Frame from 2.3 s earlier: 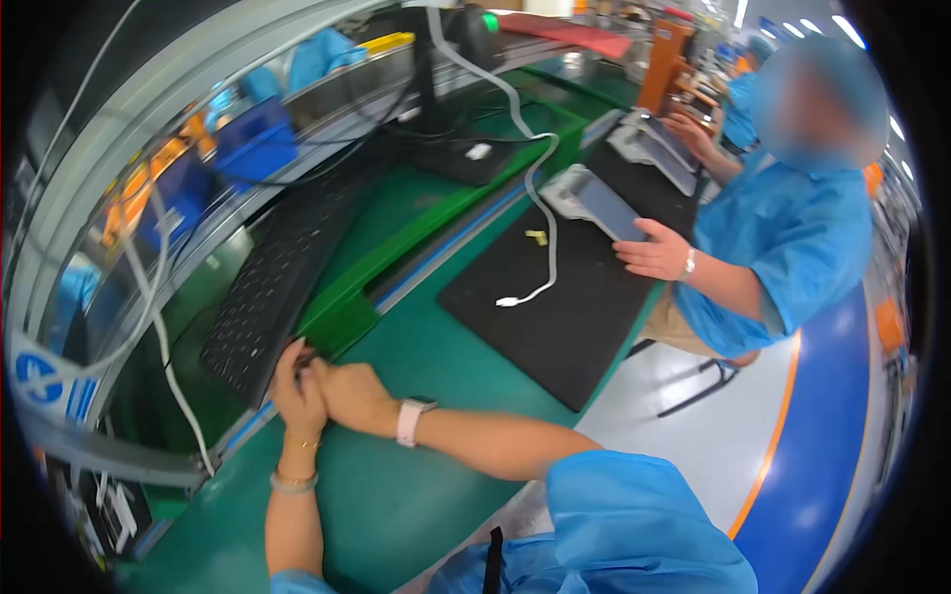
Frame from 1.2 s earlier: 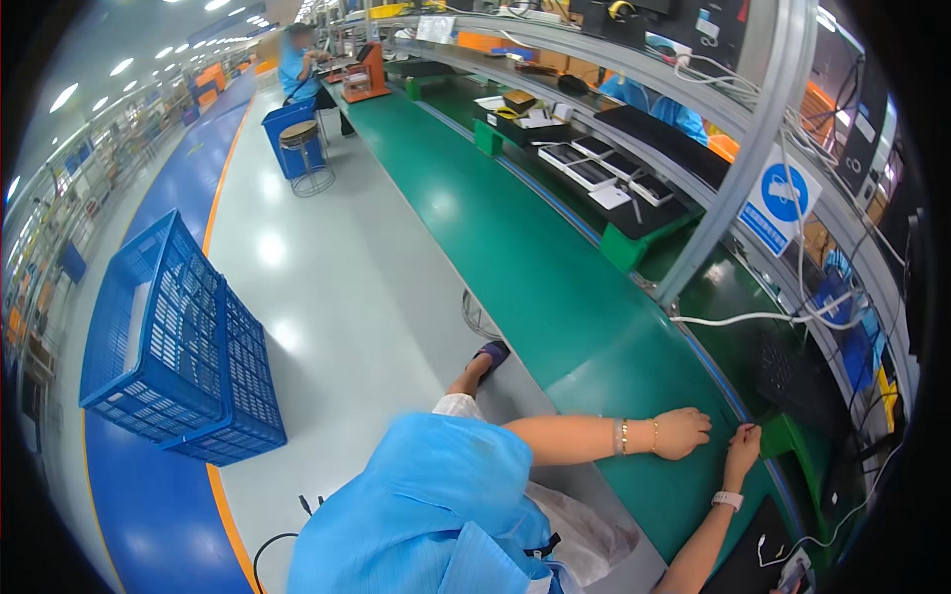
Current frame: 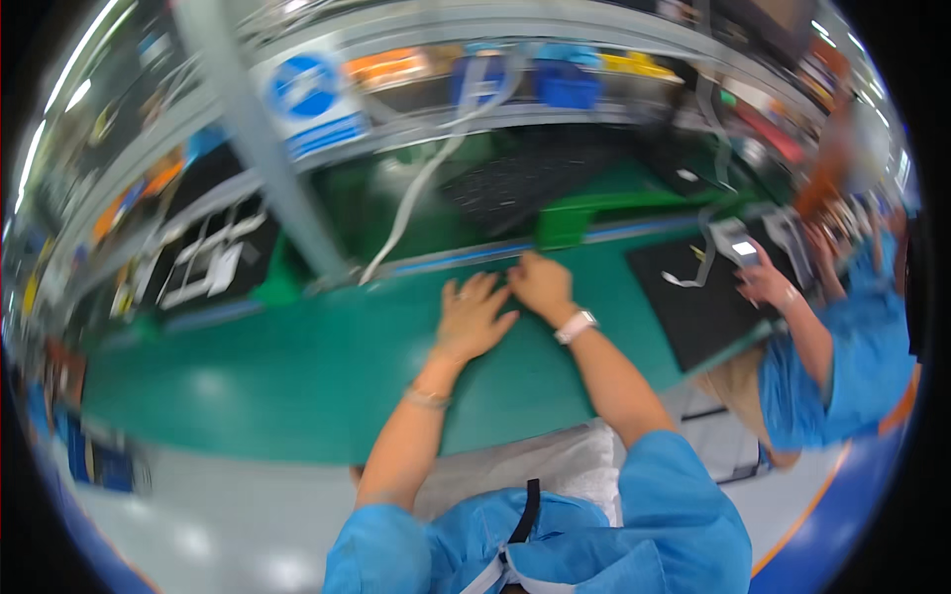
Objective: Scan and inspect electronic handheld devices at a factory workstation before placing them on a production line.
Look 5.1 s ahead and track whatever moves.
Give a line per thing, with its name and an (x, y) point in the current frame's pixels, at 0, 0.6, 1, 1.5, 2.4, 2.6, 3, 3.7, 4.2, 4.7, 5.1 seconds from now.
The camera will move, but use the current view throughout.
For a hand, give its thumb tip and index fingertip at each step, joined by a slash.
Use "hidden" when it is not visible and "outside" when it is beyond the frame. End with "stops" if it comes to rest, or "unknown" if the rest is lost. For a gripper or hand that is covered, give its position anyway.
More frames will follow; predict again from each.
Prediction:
thin black cable: (504, 253) (477, 267) (483, 265) (481, 253) (469, 271) (432, 273) (464, 269) (465, 267) (463, 266) (460, 267) (456, 260)
left hand: (512, 318)/(506, 288) (510, 317)/(506, 289) (515, 319)/(511, 289) (514, 311)/(512, 277) (448, 227)/(445, 222) (401, 231)/(415, 206) (451, 274)/(458, 251) unknown
right hand: (512, 271)/(525, 270) (514, 275)/(525, 270) (518, 274)/(528, 271) (516, 262)/(527, 270) (510, 266)/(527, 282) (472, 266)/(488, 281) (500, 266)/(513, 281) (508, 271)/(518, 281) (507, 270)/(519, 280) (504, 273)/(514, 282) (497, 268)/(507, 276)

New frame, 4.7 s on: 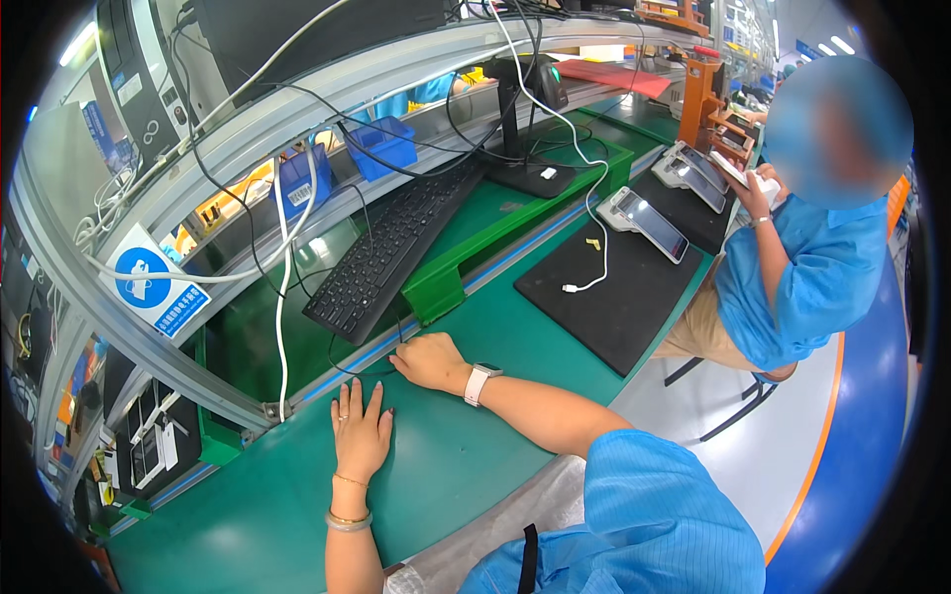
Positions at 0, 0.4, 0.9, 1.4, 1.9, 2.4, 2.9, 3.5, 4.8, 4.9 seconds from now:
thin black cable: (352, 373) (344, 369) (340, 372) (346, 366) (355, 366) (362, 367) (381, 353) (403, 340) (370, 363) (369, 362)
right hand: (394, 361)/(410, 363) (386, 358)/(401, 359) (381, 367)/(383, 369) (380, 364)/(379, 361) (392, 374)/(387, 356) (395, 372)/(389, 357) (401, 361)/(398, 355) (416, 345)/(406, 337) (397, 371)/(391, 365) (398, 370)/(393, 365)

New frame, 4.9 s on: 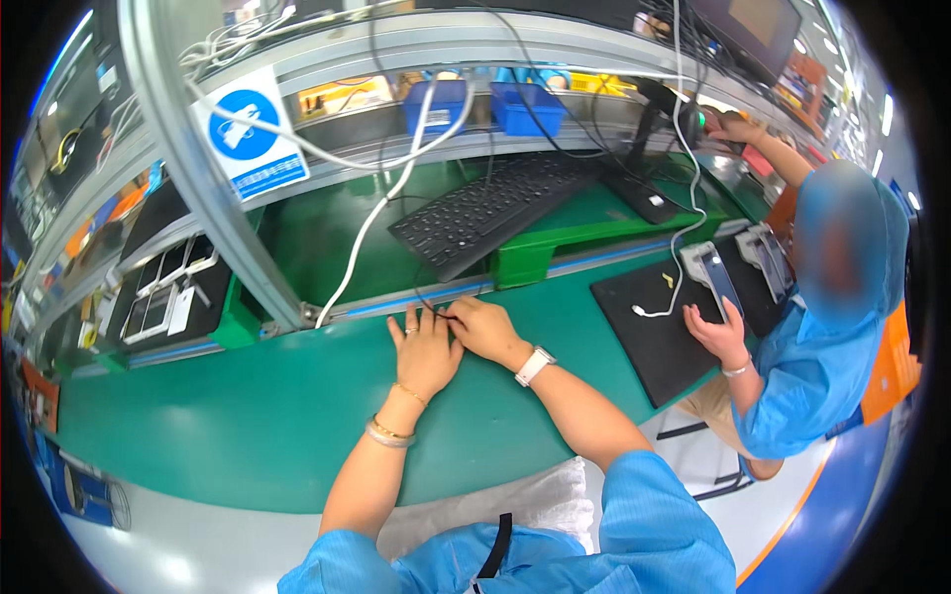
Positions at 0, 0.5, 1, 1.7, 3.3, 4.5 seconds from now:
thin black cable: (426, 303) (414, 301) stops

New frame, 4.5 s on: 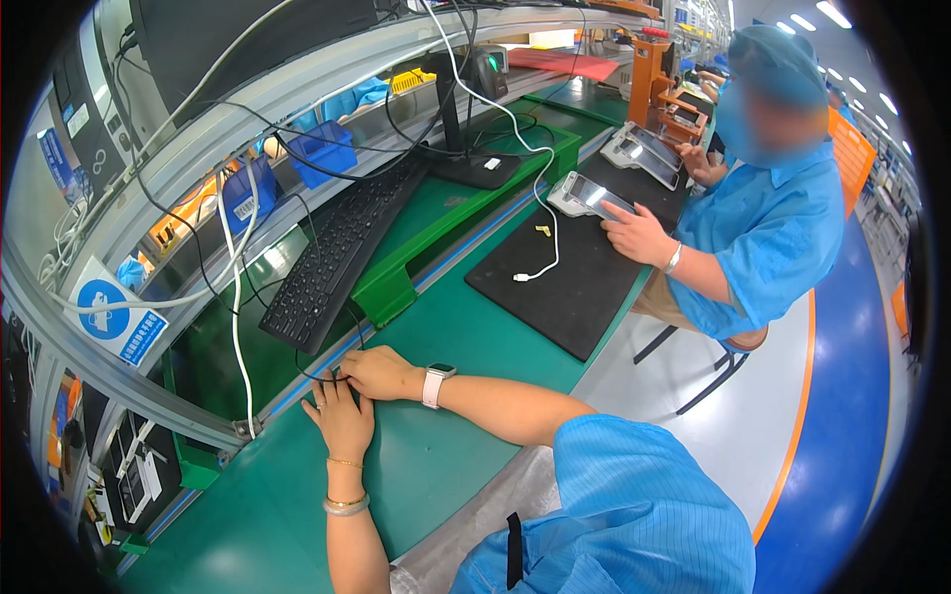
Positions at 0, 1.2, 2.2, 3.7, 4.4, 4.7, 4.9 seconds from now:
thin black cable: (314, 377) (312, 377) (314, 377) (317, 377) (325, 362) (314, 374) (312, 376)

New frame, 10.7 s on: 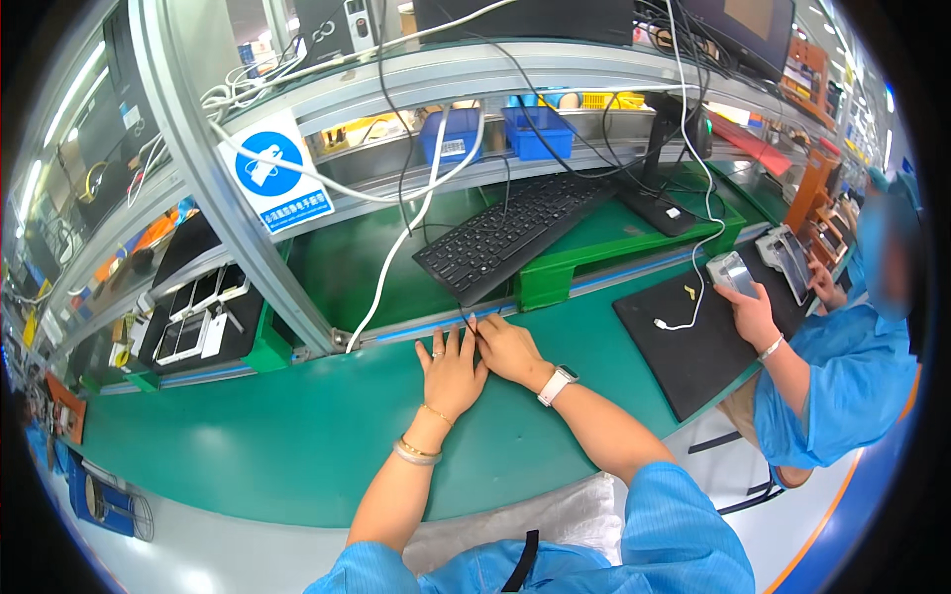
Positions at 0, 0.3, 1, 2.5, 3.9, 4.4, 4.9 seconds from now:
left hand: (481, 363)/(468, 319) (483, 360)/(462, 311) (473, 346)/(430, 303) (477, 349)/(438, 301) (491, 360)/(484, 316) (485, 350)/(482, 330) (494, 343)/(498, 338)
right hand: (478, 339)/(477, 328) (478, 328)/(482, 326) (491, 325)/(490, 321) (482, 336)/(475, 293) (494, 332)/(489, 320) (490, 335)/(494, 331) (494, 329)/(484, 308)

